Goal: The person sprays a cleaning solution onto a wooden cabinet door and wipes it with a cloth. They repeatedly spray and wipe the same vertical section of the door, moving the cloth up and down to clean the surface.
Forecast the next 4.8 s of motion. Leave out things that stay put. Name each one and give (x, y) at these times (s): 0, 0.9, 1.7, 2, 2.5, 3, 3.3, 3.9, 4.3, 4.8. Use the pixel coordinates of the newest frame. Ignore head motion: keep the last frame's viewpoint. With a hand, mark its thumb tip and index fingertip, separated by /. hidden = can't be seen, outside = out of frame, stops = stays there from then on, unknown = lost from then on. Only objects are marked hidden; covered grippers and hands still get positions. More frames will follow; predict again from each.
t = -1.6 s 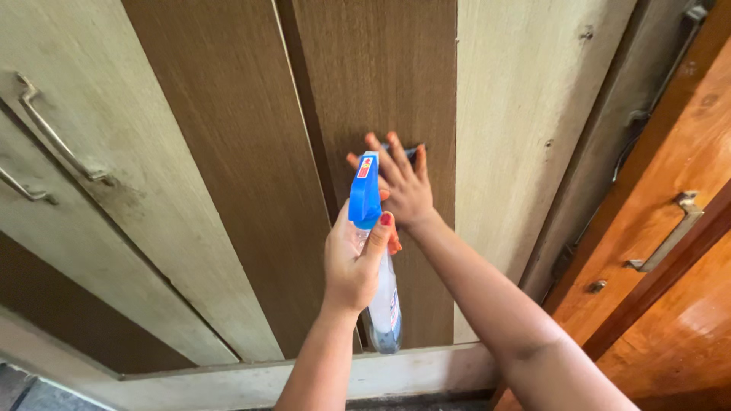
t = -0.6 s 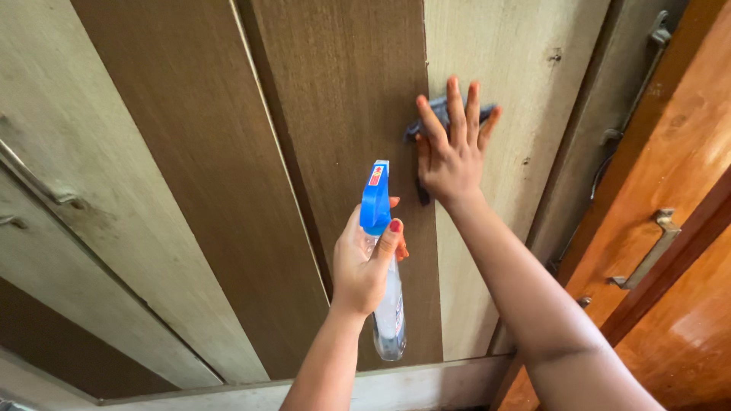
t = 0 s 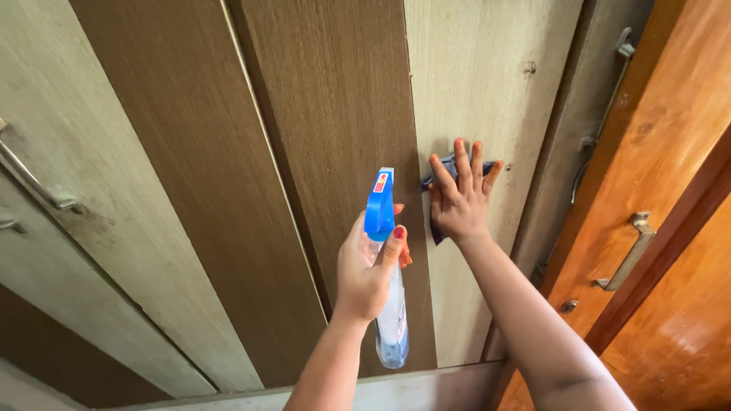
clear spray bottle with blue nozzle: (385, 267) (403, 255) (391, 266) (378, 263) (372, 257) (371, 259) (370, 267) (354, 235) (347, 233) (336, 253)
blue-grey cloth: (455, 185) (482, 108) (460, 194) (437, 105) (422, 79) (418, 153) (413, 188) (378, 65) (366, 60) (363, 167)
left hand: (402, 230)/(400, 211) (422, 219)/(418, 204) (412, 227)/(409, 210) (396, 223)/(395, 207) (390, 220)/(388, 205) (389, 221)/(388, 206) (384, 226)/(385, 212) (364, 190)/(364, 179) (355, 189)/(356, 175) (344, 206)/(348, 192)
right hand: (434, 182)/(433, 156) (454, 113)/(464, 73) (435, 196)/(441, 170) (401, 114)/(413, 66) (383, 94)/(398, 40) (383, 166)/(394, 129) (383, 199)/(387, 169) (333, 86)/(340, 25) (318, 85)/(326, 21) (335, 190)/(325, 159)

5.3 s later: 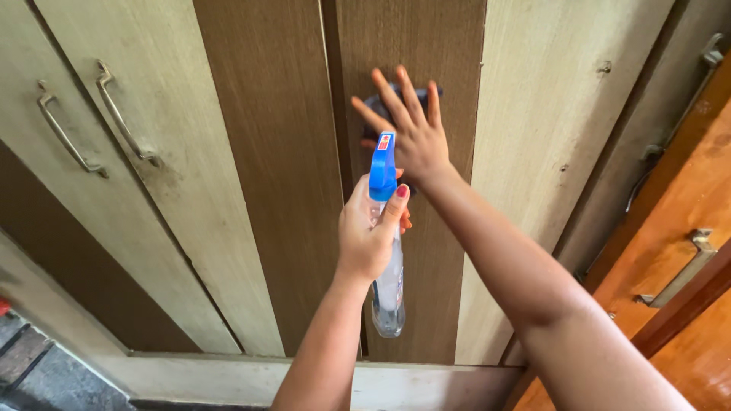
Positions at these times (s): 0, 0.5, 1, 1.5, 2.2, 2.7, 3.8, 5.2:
clear spray bottle with blue nozzle: (385, 234) (378, 226) (378, 226) (383, 236) (398, 235) (416, 235) (426, 233) (436, 232)
blue-grey cloth: (394, 116) (369, 51) (364, 150) (369, 182) (462, 50) (470, 153) (540, 61) (523, 174)
left hand: (404, 190)/(402, 178) (395, 184)/(394, 172) (396, 185)/(397, 179) (398, 193)/(400, 183) (413, 192)/(412, 183) (440, 193)/(436, 183) (451, 192)/(447, 183) (462, 194)/(456, 184)
right hand: (367, 142)/(355, 98) (331, 93)/(331, 30) (345, 190)/(335, 150) (360, 209)/(346, 178) (424, 60)/(434, 9) (437, 163)/(448, 131) (512, 58)/(539, 11) (490, 171)/(519, 143)

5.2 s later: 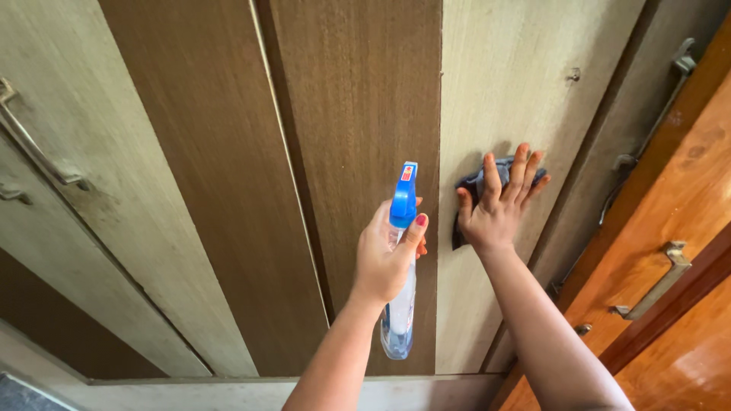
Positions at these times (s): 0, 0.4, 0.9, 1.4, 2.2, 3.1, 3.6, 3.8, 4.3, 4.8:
clear spray bottle with blue nozzle: (400, 260) (397, 263) (367, 281) (359, 279) (374, 276) (409, 283) (411, 284) (400, 280) (372, 281) (348, 277)
blue-grey cloth: (493, 188) (476, 150) (444, 202) (393, 186) (344, 195) (515, 202) (508, 207) (491, 201) (423, 192) (349, 159)
left hand: (426, 219)/(421, 204) (423, 222)/(418, 206) (392, 240)/(389, 223) (382, 238)/(382, 224) (396, 238)/(397, 220) (437, 247)/(432, 228) (438, 245)/(435, 228) (425, 242)/(422, 224) (394, 240)/(391, 224) (367, 237)/(369, 222)
right hand: (459, 185)/(488, 155) (440, 149)/(470, 112) (407, 206)/(428, 175) (353, 198)/(366, 163) (327, 213)/(314, 185) (497, 202)/(503, 178) (486, 204)/(503, 180) (462, 201)/(480, 175) (386, 200)/(395, 171) (320, 191)/(312, 151)

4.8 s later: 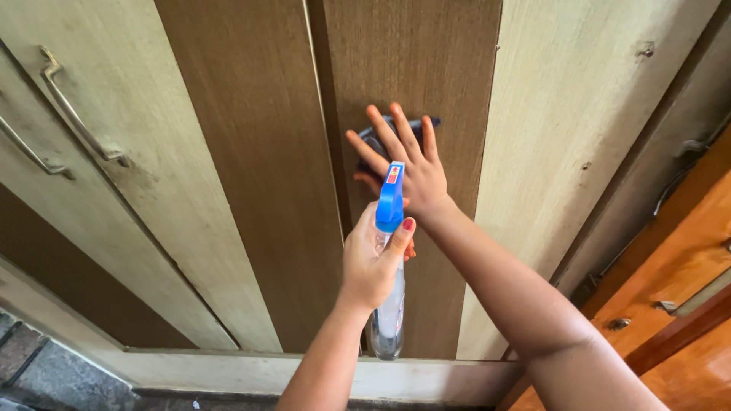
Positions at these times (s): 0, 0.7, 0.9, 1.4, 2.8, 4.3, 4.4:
clear spray bottle with blue nozzle: (388, 261) (379, 259) (380, 260) (386, 267) (412, 253) (431, 263) (433, 264)
blue-grey cloth: (388, 139) (368, 133) (362, 166) (352, 224) (495, 108) (575, 71) (576, 85)
left hand: (411, 221)/(409, 206) (400, 220)/(400, 202) (398, 221)/(399, 204) (405, 227)/(403, 208) (437, 213)/(433, 197) (459, 224)/(451, 206) (460, 225)/(452, 206)
right hand: (356, 173)/(351, 130) (334, 172)/(328, 126) (341, 202)/(331, 163) (400, 210)/(360, 207) (446, 127)/(467, 74) (529, 81)/(560, 22) (529, 97)/(566, 42)

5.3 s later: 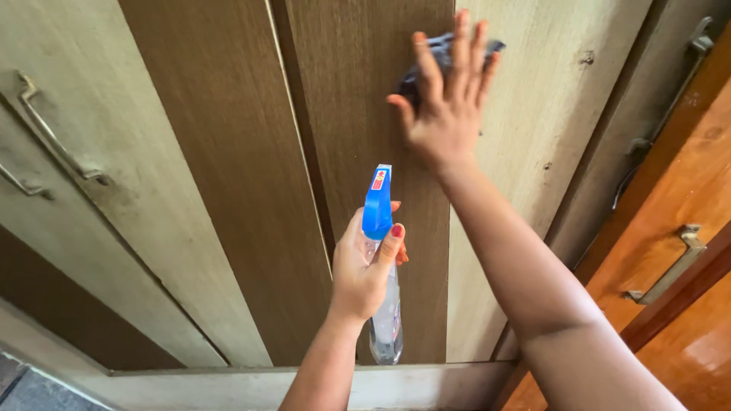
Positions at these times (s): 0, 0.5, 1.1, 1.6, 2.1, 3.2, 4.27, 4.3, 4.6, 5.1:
clear spray bottle with blue nozzle: (382, 266) (377, 259) (371, 261) (372, 265) (381, 261) (404, 260) (408, 262) (407, 263) (397, 269) (396, 264)
blue-grey cloth: (442, 69) (337, 39) (325, 179) (340, 219) (424, 53) (453, 186) (555, 112) (557, 114) (562, 116) (458, 130)
left hand: (400, 229)/(398, 209) (391, 223)/(389, 201) (380, 226)/(383, 205) (381, 232)/(384, 214) (395, 229)/(394, 208) (426, 227)/(424, 211) (431, 228)/(425, 209) (431, 229)/(425, 210) (419, 233)/(415, 215) (415, 231)/(413, 213)
right hand: (389, 93)/(423, 35) (291, 99)/(288, 23) (311, 222)/(295, 179) (372, 202)/(338, 201) (405, 89)/(389, 46) (423, 201)/(424, 175) (538, 113)/(554, 77) (542, 114)/(558, 78) (554, 118)/(583, 87) (419, 143)/(442, 110)

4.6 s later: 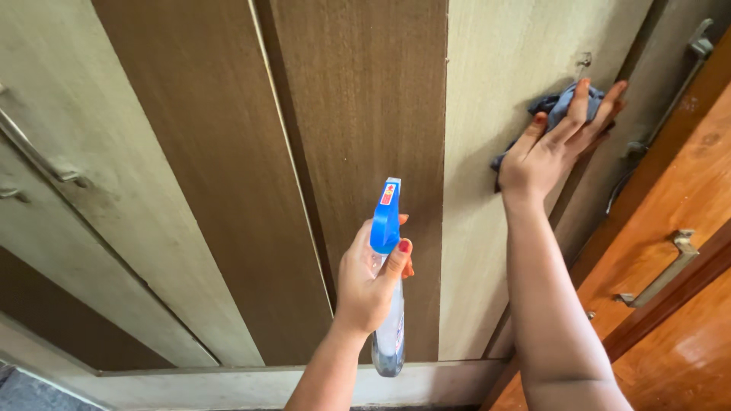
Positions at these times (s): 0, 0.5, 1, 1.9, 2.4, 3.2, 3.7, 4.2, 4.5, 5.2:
clear spray bottle with blue nozzle: (386, 279) (385, 273) (385, 276) (388, 281) (390, 274) (391, 262) (380, 267) (373, 268) (373, 261) (378, 268)
blue-grey cloth: (557, 119) (451, 133) (349, 206) (515, 199) (530, 204) (459, 199) (447, 183) (426, 75) (418, 85) (340, 198)
left hand: (409, 243)/(406, 221) (405, 240)/(403, 220) (402, 242)/(401, 219) (410, 246)/(406, 226) (413, 242)/(409, 222) (413, 232)/(410, 210) (402, 236)/(398, 215) (395, 235)/(392, 213) (394, 228)/(391, 206) (397, 234)/(394, 208)
right hand: (549, 120)/(580, 90) (411, 145)/(434, 112) (404, 216)/(350, 187) (503, 201)/(513, 177) (527, 204)/(551, 184) (436, 204)/(452, 182) (423, 189)/(435, 163) (394, 93)/(404, 49) (388, 108)/(390, 62) (343, 217)/(308, 192)

